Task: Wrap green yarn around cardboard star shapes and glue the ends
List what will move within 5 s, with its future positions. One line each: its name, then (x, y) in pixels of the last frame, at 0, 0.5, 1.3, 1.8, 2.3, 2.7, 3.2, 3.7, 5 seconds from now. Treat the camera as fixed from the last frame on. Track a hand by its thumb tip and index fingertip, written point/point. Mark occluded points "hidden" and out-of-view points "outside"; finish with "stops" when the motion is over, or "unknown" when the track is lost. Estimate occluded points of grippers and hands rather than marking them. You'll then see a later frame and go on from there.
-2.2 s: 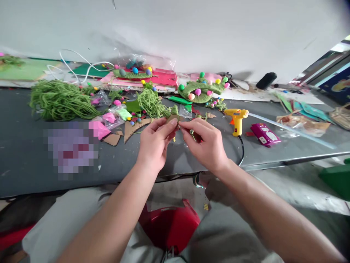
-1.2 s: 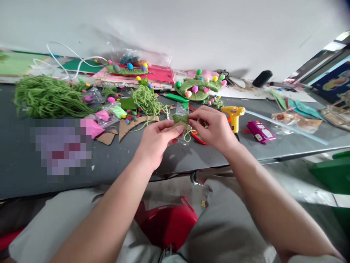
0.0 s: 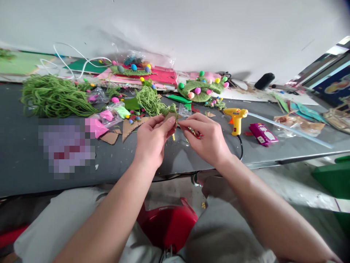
yarn-wrapped cardboard star: (172, 115) (182, 119) (177, 118) (180, 115) (186, 132) (179, 125) (182, 120) (181, 129) (186, 134)
left hand: (180, 118)/(170, 117) (190, 127)/(181, 124) (185, 124)/(181, 121) (182, 120)/(179, 118) (189, 139)/(181, 125) (185, 131)/(175, 119) (185, 127)/(176, 116) (186, 135)/(179, 126) (188, 141)/(184, 130)
right hand: (185, 128)/(175, 127) (190, 122)/(186, 122) (190, 124)/(182, 123) (191, 122)/(185, 121) (195, 128)/(191, 130) (190, 132)/(185, 134) (192, 129)/(184, 134) (193, 133)/(188, 133) (191, 134)/(195, 138)

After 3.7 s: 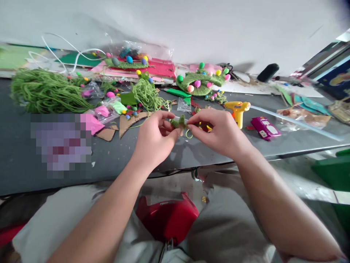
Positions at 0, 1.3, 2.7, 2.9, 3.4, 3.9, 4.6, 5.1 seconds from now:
yarn-wrapped cardboard star: (179, 123) (185, 129) (175, 114) (176, 113) (182, 128) (176, 120) (179, 117) (183, 127)
green yarn strand: (189, 132) (190, 132) (183, 121) (188, 132) (189, 134) (182, 127) (188, 132) (194, 133)
left hand: (185, 130)/(177, 120) (187, 136)/(183, 125) (178, 119)/(166, 114) (179, 119)/(168, 112) (187, 135)/(179, 126) (182, 127)/(172, 117) (181, 122)/(173, 114) (190, 134)/(180, 122)
right hand: (192, 128)/(187, 128) (190, 129)/(194, 133) (186, 123)/(181, 127) (185, 122)/(180, 126) (193, 130)/(190, 132) (186, 128)/(184, 132) (187, 127)/(186, 134) (193, 125)/(192, 129)

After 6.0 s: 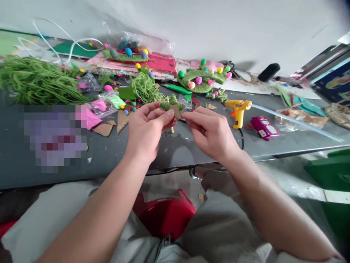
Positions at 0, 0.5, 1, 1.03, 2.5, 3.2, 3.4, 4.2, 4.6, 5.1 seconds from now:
yarn-wrapped cardboard star: (173, 107) (183, 121) (177, 113) (176, 112) (175, 106) (183, 121) (179, 114) (181, 122) (180, 114) (187, 126)
green yarn strand: (182, 115) (191, 124) (184, 119) (184, 118) (184, 113) (190, 122) (185, 120) (188, 122) (187, 121) (192, 124)
left hand: (177, 112)/(164, 104) (187, 127)/(178, 116) (181, 118)/(169, 110) (181, 117)/(169, 109) (177, 111)/(167, 106) (190, 127)/(178, 117) (185, 119)/(172, 111) (185, 128)/(176, 118) (181, 118)/(170, 109) (190, 132)/(180, 119)
right hand: (193, 123)/(179, 121) (195, 116)/(191, 119) (190, 125)/(183, 125) (190, 124)/(183, 125) (195, 121)/(182, 120) (194, 119)/(193, 122) (189, 122)/(186, 125) (195, 120)/(192, 122) (192, 124)/(187, 126) (198, 125)/(191, 125)

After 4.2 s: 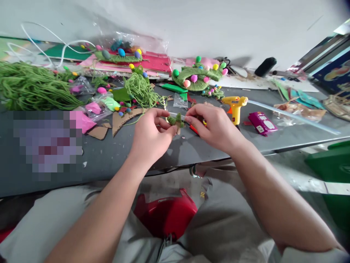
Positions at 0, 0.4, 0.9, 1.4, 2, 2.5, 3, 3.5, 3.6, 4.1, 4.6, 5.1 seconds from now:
yarn-wrapped cardboard star: (177, 121) (175, 114) (182, 125) (174, 115) (180, 126) (175, 115) (178, 119) (177, 122) (178, 123) (176, 115) (177, 115) (179, 127)
green yarn strand: (184, 121) (182, 120) (188, 123) (181, 122) (186, 124) (181, 121) (186, 123) (185, 121) (185, 121) (185, 124) (184, 129) (186, 127)
left hand: (181, 127)/(171, 117) (176, 118)/(164, 109) (186, 131)/(175, 119) (178, 119)/(167, 110) (182, 133)/(175, 122) (177, 119)/(166, 109) (179, 124)/(169, 115) (179, 127)/(173, 118) (179, 129)/(174, 119) (177, 121)/(168, 112) (178, 121)/(167, 111) (181, 133)/(176, 124)
right hand: (190, 118)/(188, 121) (187, 123)/(183, 125) (193, 124)/(187, 123) (187, 127)/(181, 127) (192, 125)/(184, 125) (186, 126)/(181, 129) (189, 123)/(185, 124) (190, 122)/(188, 124) (190, 122)/(188, 124) (186, 125)/(186, 128) (185, 132)/(184, 135) (192, 128)/(189, 130)

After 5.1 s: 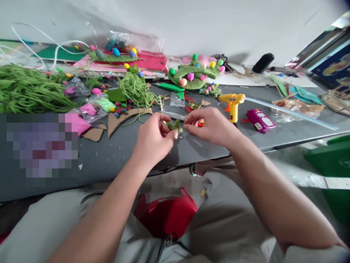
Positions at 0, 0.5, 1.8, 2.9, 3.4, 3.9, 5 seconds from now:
yarn-wrapped cardboard star: (175, 126) (170, 115) (175, 124) (172, 120) (175, 119) (175, 123) (172, 138)
green yarn strand: (182, 126) (178, 122) (182, 122) (179, 125) (185, 118) (179, 117) (173, 140)
left hand: (177, 132)/(171, 124) (172, 120)/(162, 111) (177, 130)/(169, 119) (174, 126)/(165, 116) (176, 124)/(167, 114) (175, 127)/(168, 118) (175, 136)/(177, 136)
right hand: (188, 127)/(186, 129) (181, 124)/(177, 130) (189, 123)/(183, 125) (183, 129)/(180, 131) (184, 123)/(178, 129) (188, 125)/(180, 121) (177, 137)/(174, 139)

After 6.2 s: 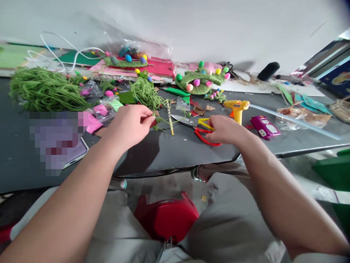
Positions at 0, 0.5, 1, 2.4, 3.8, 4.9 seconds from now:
yarn-wrapped cardboard star: (154, 123) (156, 121) (160, 125) (171, 122) (184, 143) (187, 133)
green yarn strand: (162, 126) (162, 124) (166, 127) (179, 119) (183, 136) (183, 124)
red and yellow scissors: (196, 126) (211, 130) (196, 128) (203, 126) stops
left hand: (155, 120)/(154, 122) (156, 119)/(155, 120) (161, 124)/(158, 124) (170, 120)/(168, 117) (180, 138)/(181, 137) (183, 131)/(180, 128)
right hand: (209, 136)/(211, 130) (221, 139)/(228, 133) (208, 137)/(213, 131) (196, 130)/(193, 115) (188, 139)/(191, 141) (187, 127)/(188, 130)

